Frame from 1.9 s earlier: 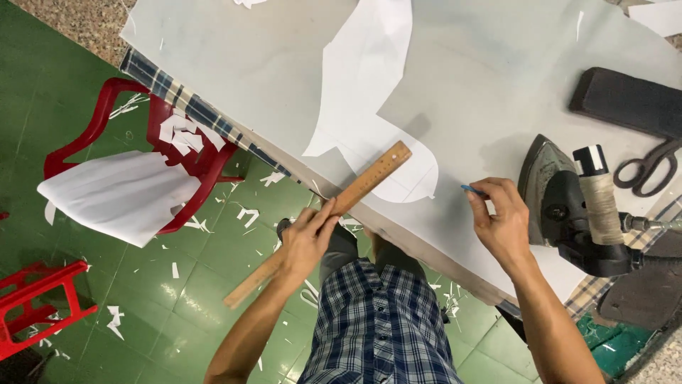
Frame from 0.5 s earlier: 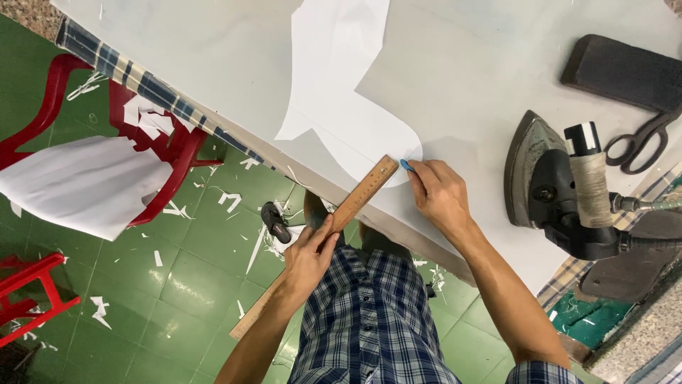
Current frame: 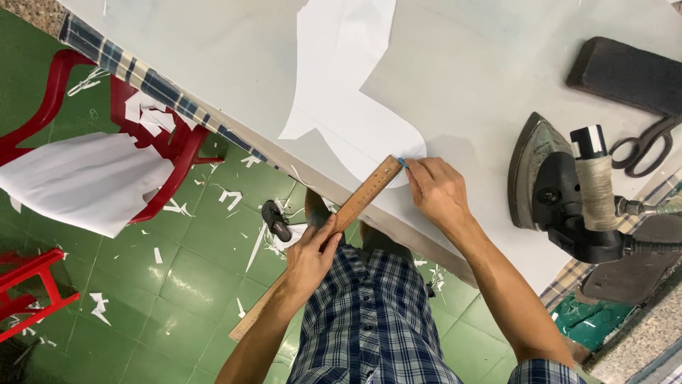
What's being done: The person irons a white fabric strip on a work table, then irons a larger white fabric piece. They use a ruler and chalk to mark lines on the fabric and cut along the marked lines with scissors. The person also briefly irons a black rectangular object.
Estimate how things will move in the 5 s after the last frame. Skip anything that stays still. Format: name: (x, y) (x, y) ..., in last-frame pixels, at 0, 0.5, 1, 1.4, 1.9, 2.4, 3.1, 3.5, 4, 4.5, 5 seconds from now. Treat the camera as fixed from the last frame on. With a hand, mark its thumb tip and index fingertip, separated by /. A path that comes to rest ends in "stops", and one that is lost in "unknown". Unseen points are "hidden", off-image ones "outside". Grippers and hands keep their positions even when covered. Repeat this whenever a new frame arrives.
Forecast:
wooden ruler: (315, 249) (258, 200) (227, 185) (227, 185) (225, 188) (225, 189) (333, 138) (337, 132) (333, 129) (337, 126) (339, 131)
blue tailor's chalk: (402, 162) (421, 146) (339, 90) (307, 85) (300, 85) (302, 89) (461, 168) (435, 171) (399, 125) (319, 94) (334, 109)
left hand: (338, 235)/(335, 214) (277, 192)/(264, 176) (251, 171)/(243, 153) (251, 172)/(243, 153) (250, 176)/(242, 157) (250, 177)/(244, 157) (314, 123)/(313, 127) (321, 117)/(320, 124) (323, 118)/(323, 126) (326, 117)/(329, 123) (326, 116)/(330, 124)
right hand: (410, 168)/(408, 161) (429, 151)/(425, 145) (342, 94)/(338, 84) (312, 87)/(307, 79) (302, 87)/(299, 81) (310, 91)/(305, 91) (472, 172)/(472, 162) (440, 173)/(442, 165) (405, 130)/(404, 118) (326, 97)/(323, 93) (340, 115)/(339, 117)

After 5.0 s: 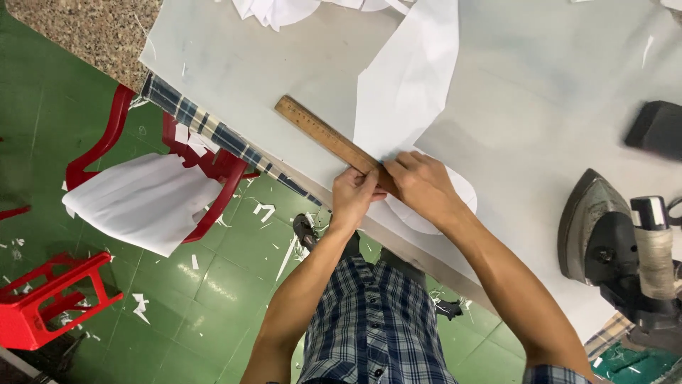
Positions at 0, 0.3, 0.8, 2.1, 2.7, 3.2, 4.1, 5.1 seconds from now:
wooden ruler: (388, 181) (395, 186) (400, 190) (319, 116) (320, 105) stops
blue tailor's chalk: (384, 161) (500, 241) (509, 156) stops
large dark tailor's scissors: outside outside outside outside (398, 281) (401, 267) (335, 263) (326, 223)
left hand: (376, 169)/(378, 173) (372, 169)/(371, 172) (373, 168)/(366, 168) (319, 103)/(318, 86) (363, 189)/(372, 149) (367, 189)/(374, 151) (330, 166)/(331, 156) (333, 177)/(339, 168)
right hand: (391, 170)/(389, 170) (509, 248)/(504, 243) (677, 211)/outside (607, 282)/(640, 262) (382, 318)/(371, 296) (385, 295)/(373, 285) (320, 300)/(314, 283) (304, 243)/(293, 244)

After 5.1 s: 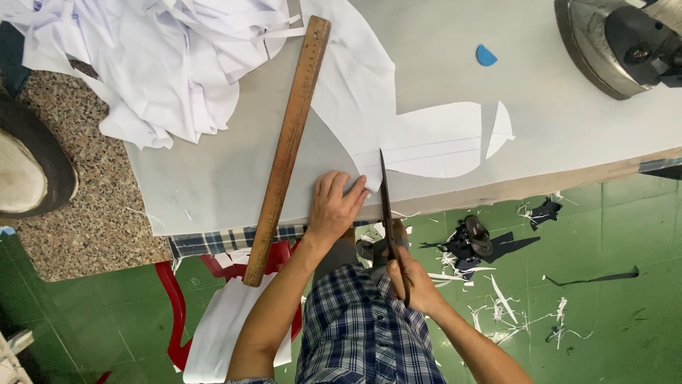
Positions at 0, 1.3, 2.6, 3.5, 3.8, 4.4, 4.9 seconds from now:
large dark tailor's scissors: (390, 229) outside (545, 146) (530, 150) (507, 155) (484, 158) (470, 163)
narrow curved white fabric offcut: hidden hidden hidden hidden (454, 167) (445, 165) (440, 164)
left hand: (365, 190)/(364, 179) (490, 44)/(458, 15) (475, 169)/(482, 165) stops
right hand: (389, 260)/(381, 268) outside (603, 151)/(577, 154) (584, 161)/(571, 156) (557, 164)/(543, 163) (532, 166)/(523, 164) (506, 170)/(527, 171)

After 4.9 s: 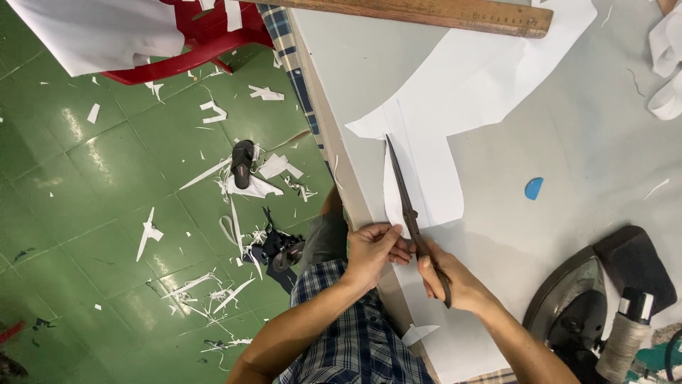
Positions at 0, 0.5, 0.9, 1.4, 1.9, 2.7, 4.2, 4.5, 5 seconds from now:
large dark tailor's scissors: (411, 218) (470, 299) (459, 282) (448, 268) (443, 249) (435, 226) (585, 198) (623, 176) (620, 182)
narrow curved white fabric offcut: (392, 192) (257, 152) (287, 144) hidden hidden hidden hidden hidden hidden
long bent white fabric strip offcut: hidden hidden hidden hidden hidden hidden (445, 190) (468, 137) (564, 93)
left hand: (400, 225)/(404, 232) (292, 202)/(239, 194) (423, 255)/(411, 212) (423, 252)/(412, 212) (422, 252)/(412, 212) (420, 251)/(411, 212) (416, 205)/(406, 206) (466, 150)/(458, 155) (483, 41)/(498, 10)
right hand: (418, 251)/(413, 270) (481, 345)/(460, 332) (476, 328)/(451, 315) (458, 312)/(443, 299) (450, 293)/(437, 280) (438, 267)/(431, 263) (537, 225)/(551, 225) (568, 204)/(612, 200) (518, 196)/(544, 202)

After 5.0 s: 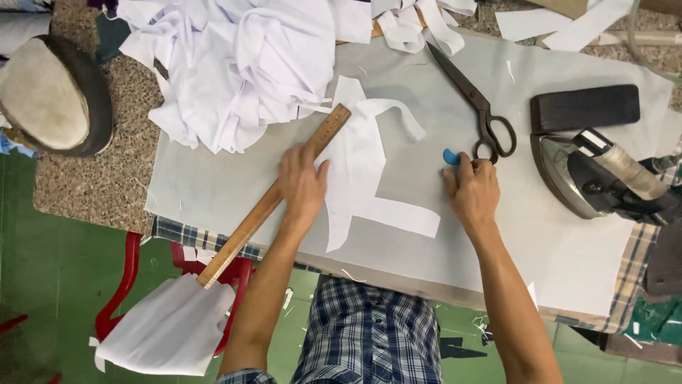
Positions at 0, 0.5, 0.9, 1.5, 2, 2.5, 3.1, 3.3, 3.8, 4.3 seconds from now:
wooden ruler: (275, 195) (275, 235) (329, 307) (335, 307) (345, 287) (331, 267) (382, 232) (380, 231) (376, 230) (364, 232)
blue tailor's chalk: (451, 157) (451, 156) (449, 179) (456, 182) (450, 237) (475, 217) (470, 216) (458, 216) (421, 211) (349, 208)
left hand: (325, 159)/(312, 146) (294, 220)/(286, 210) (348, 274)/(338, 261) (352, 272)/(343, 257) (327, 277)/(329, 272) (308, 265)/(315, 262) (363, 223)/(364, 225) (362, 223)/(363, 226) (362, 224)/(364, 226) (363, 224)/(370, 229)
right hand: (448, 172)/(463, 157) (444, 162)/(455, 154) (448, 186)/(455, 182) (455, 186)/(463, 184) (451, 244)/(454, 239) (474, 223)/(478, 218) (470, 223)/(472, 217) (462, 223)/(461, 216) (426, 218)/(422, 208) (358, 208)/(349, 205)

